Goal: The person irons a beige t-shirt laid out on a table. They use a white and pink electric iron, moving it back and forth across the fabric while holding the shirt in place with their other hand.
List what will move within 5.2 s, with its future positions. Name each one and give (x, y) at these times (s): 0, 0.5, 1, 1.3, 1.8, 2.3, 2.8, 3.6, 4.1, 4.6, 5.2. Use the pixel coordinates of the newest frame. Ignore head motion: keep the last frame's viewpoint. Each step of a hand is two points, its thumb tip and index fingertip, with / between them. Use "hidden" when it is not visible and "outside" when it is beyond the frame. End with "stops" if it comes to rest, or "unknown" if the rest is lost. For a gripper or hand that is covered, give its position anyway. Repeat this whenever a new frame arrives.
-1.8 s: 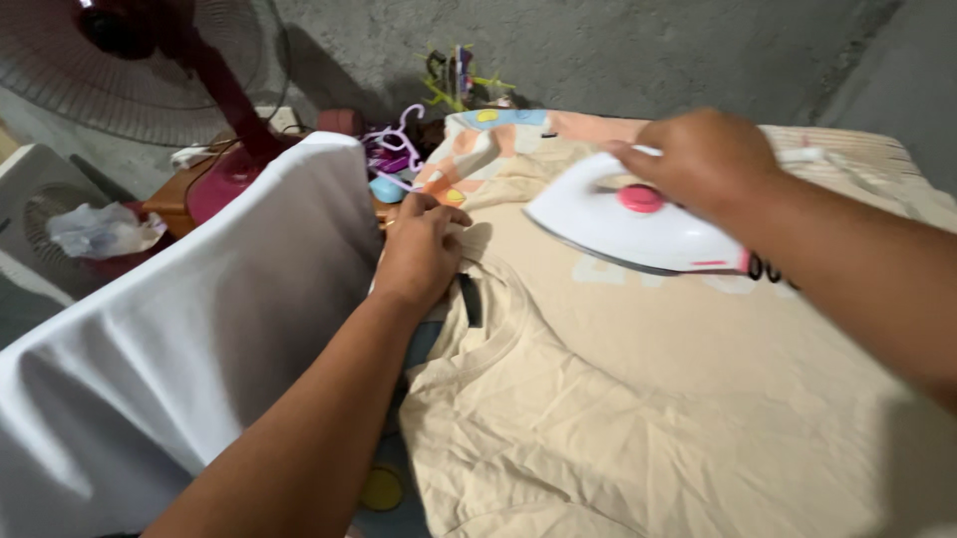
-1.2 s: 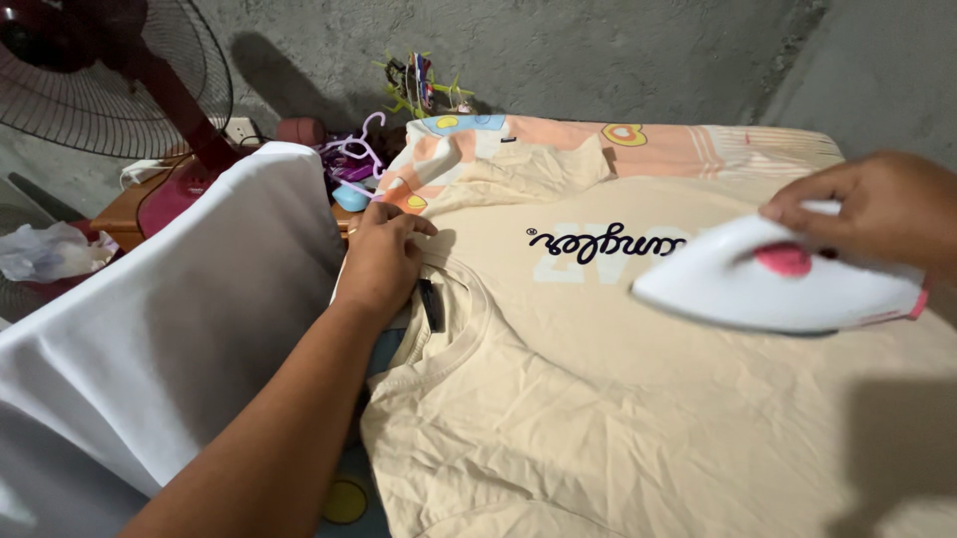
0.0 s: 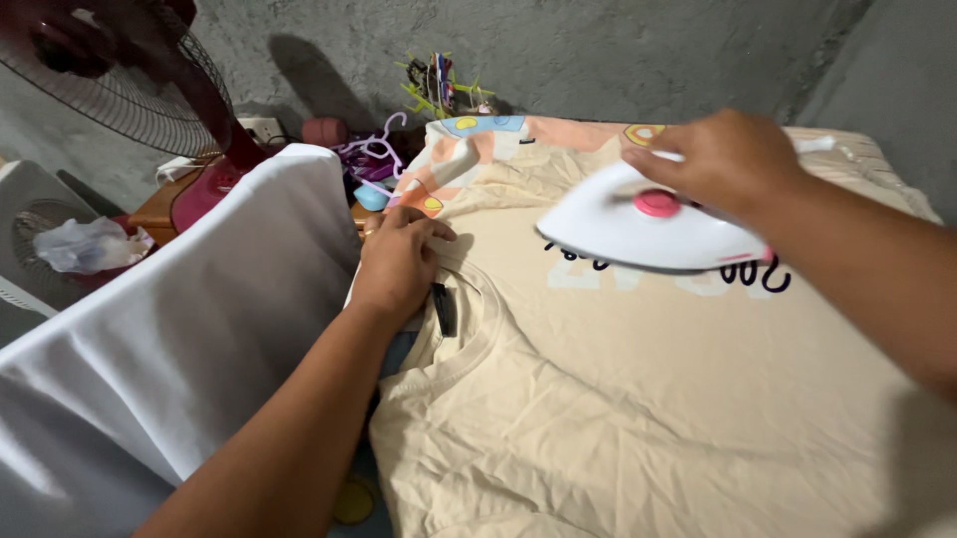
white and pink electric iron: (653, 221) (642, 203) (681, 200) (655, 197) (600, 181) (556, 204) (543, 227) (629, 224) (562, 184) (683, 198) (662, 185)
left hand: (423, 254)/(448, 238) (447, 228)/(449, 225) (472, 171)/(513, 155) (505, 157)/(523, 129) (449, 202)/(431, 192) (403, 203)/(392, 179) (395, 200)/(391, 174) (438, 226)/(446, 216) (431, 232)/(442, 222) (489, 136)/(491, 112) (533, 141)/(558, 103)
right hand: (631, 163)/(653, 153) (621, 149)/(638, 141) (665, 145)/(687, 142) (634, 142)/(656, 137) (575, 119)/(606, 110) (526, 150)/(553, 139) (507, 177)/(538, 175) (605, 158)/(633, 159) (533, 126)/(569, 129) (662, 135)/(694, 130) (638, 141)/(679, 121)

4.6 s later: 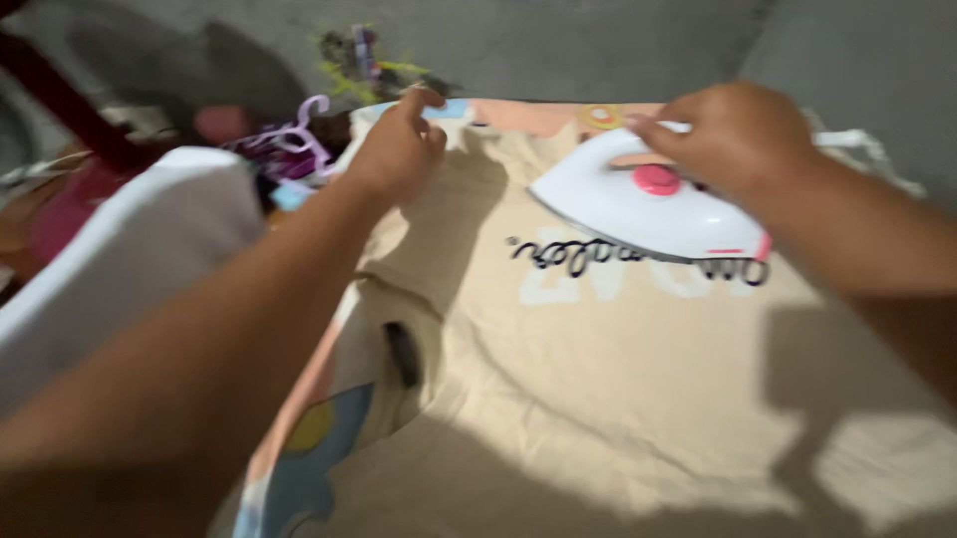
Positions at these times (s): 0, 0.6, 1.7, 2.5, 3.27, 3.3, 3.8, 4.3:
white and pink electric iron: (652, 200) (628, 186) (503, 174) (517, 168) (530, 163) (530, 162) (605, 196) (587, 189)
left hand: (435, 134)/(434, 106) (483, 137)/(508, 94) (396, 210)/(387, 197) (413, 212)/(416, 215) (422, 210)/(424, 214) (422, 211)/(424, 214) (419, 209)/(421, 211) (400, 194)/(412, 189)
right hand: (630, 133)/(659, 126) (602, 139)/(642, 115) (467, 126)/(509, 113) (485, 112)/(533, 109) (494, 103)/(495, 94) (490, 98)/(490, 91) (566, 123)/(569, 114) (547, 137)/(542, 119)

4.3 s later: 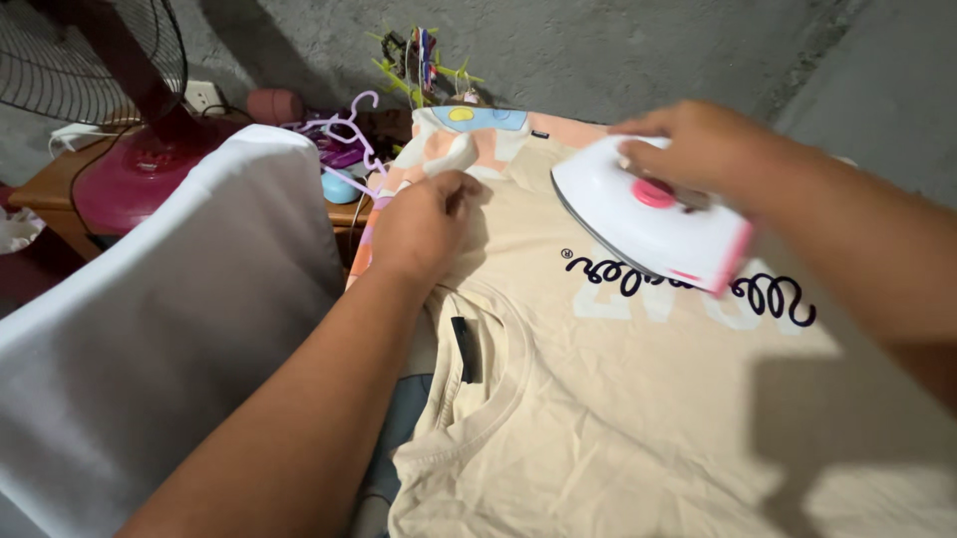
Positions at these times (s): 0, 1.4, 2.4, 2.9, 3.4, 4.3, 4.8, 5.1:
white and pink electric iron: (652, 212) (799, 265) (944, 354) (646, 297) (563, 266) (561, 265) (661, 366) (625, 341)
beige Wrangler t-shirt: (680, 398) (702, 397) (708, 422) (678, 405) stops
left hand: (466, 196)/(477, 192) (453, 240)/(455, 208) (554, 339)/(538, 280) (446, 312)/(414, 266) (433, 315)/(401, 269) (437, 316)/(414, 267) stops
right hand: (621, 157)/(613, 139) (775, 187)/(785, 195) (946, 294)/(937, 279) (611, 208)/(655, 250) (519, 170)/(574, 202) (498, 192)/(515, 182) (590, 274)/(607, 263) (558, 247)/(577, 245)

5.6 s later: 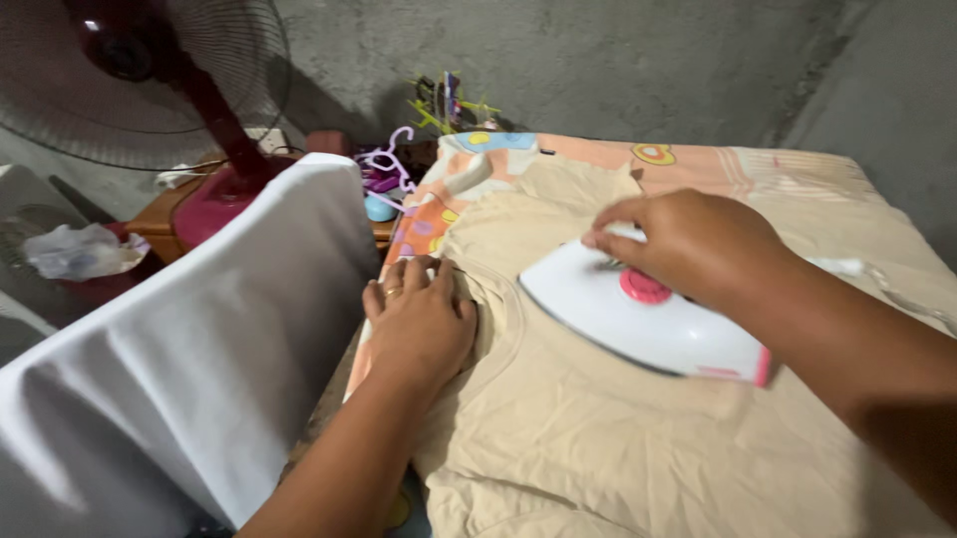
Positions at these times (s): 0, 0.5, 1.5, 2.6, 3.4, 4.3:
white and pink electric iron: (643, 309) (730, 283) (715, 212) (842, 232) (737, 328) (616, 303)
right hand: (598, 247)/(604, 239) (694, 244)/(704, 221) (694, 161)/(706, 158) (829, 161)/(839, 179) (711, 268)/(724, 272) (585, 213)/(627, 260)

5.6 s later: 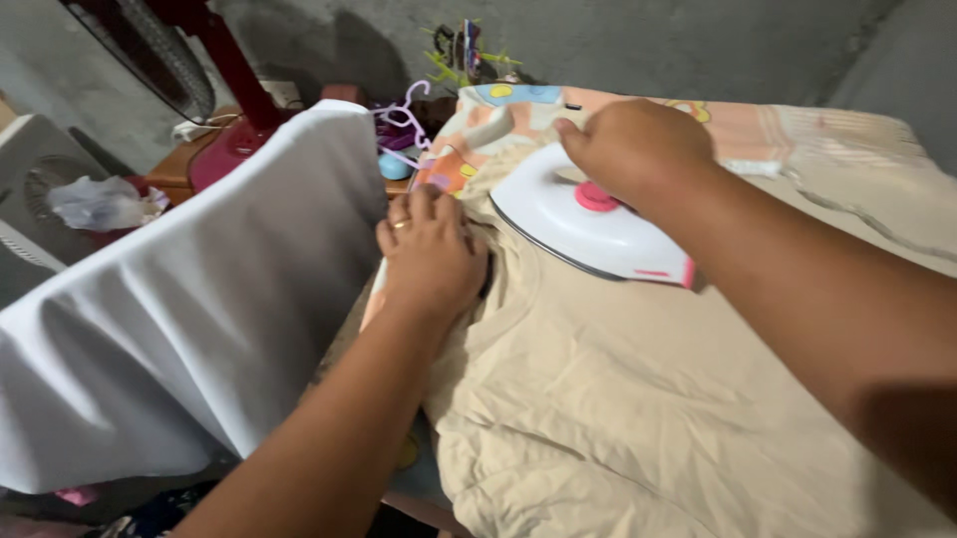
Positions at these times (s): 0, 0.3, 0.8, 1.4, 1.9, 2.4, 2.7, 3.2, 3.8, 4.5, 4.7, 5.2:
white and pink electric iron: (591, 217) (569, 200) (815, 217) (816, 339) (942, 300) (941, 447) outside (856, 220) (852, 202) (566, 191) (613, 216) (579, 203)
left hand: (472, 236)/(454, 212) (482, 244)/(477, 204) (478, 241)/(468, 201) (610, 277)/(600, 220) (624, 298)/(603, 239) (623, 298)/(604, 241) (625, 300)/(603, 242) (625, 299)/(603, 241) (546, 238)/(527, 196) (474, 219)/(451, 202) (473, 210)/(455, 202) (468, 213)/(458, 204)
right hand: (566, 127)/(601, 174) (541, 118)/(572, 151) (816, 130)/(839, 174) (817, 275)/(825, 287) (933, 211)/(953, 231) (954, 377)/(940, 378) outside (860, 140)/(873, 169) (849, 134)/(858, 145) (530, 113)/(559, 140) (576, 141)/(603, 166) (544, 117)/(573, 137)

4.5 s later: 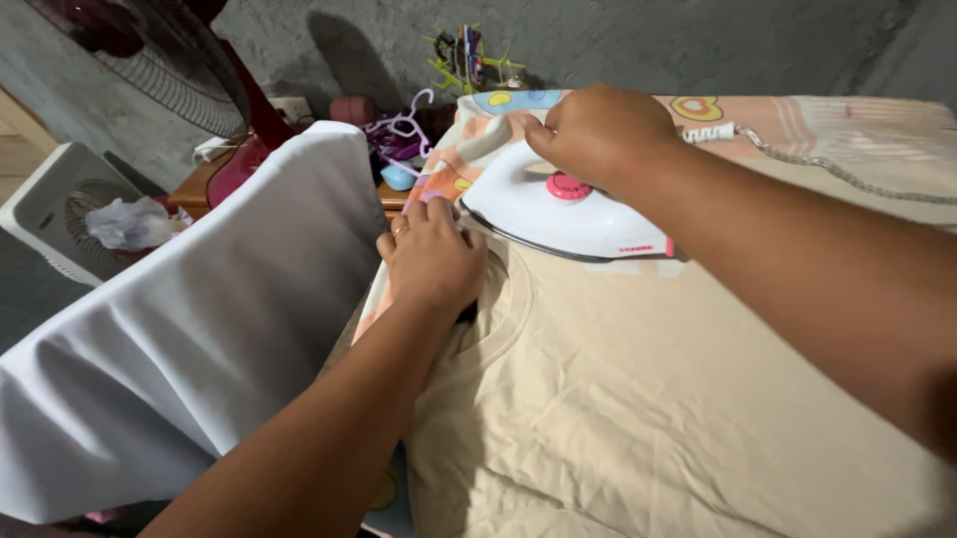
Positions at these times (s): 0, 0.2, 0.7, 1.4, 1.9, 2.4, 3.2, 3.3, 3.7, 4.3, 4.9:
white and pink electric iron: (565, 206) (615, 234) (579, 220) (609, 262) (678, 351) (644, 251) (761, 219) (709, 212) (774, 198) (904, 214) (897, 215)
left hand: (471, 235)/(447, 218) (470, 226)/(451, 218) (465, 229)/(454, 219) (461, 225)/(454, 216) (462, 228)/(456, 218) (464, 226)/(457, 217) (458, 227)/(450, 218) (457, 226)/(451, 217) (458, 228)/(451, 217) (414, 208)/(399, 205) (425, 209)/(410, 195)
right hand: (523, 126)/(557, 152) (572, 156)/(604, 179) (538, 131)/(570, 149) (581, 158)/(622, 208) (657, 229)/(695, 292) (611, 160)/(645, 182) (746, 147)/(761, 146) (687, 143)/(702, 141) (768, 128)/(777, 129) (898, 138)/(916, 153) (880, 143)/(889, 162)

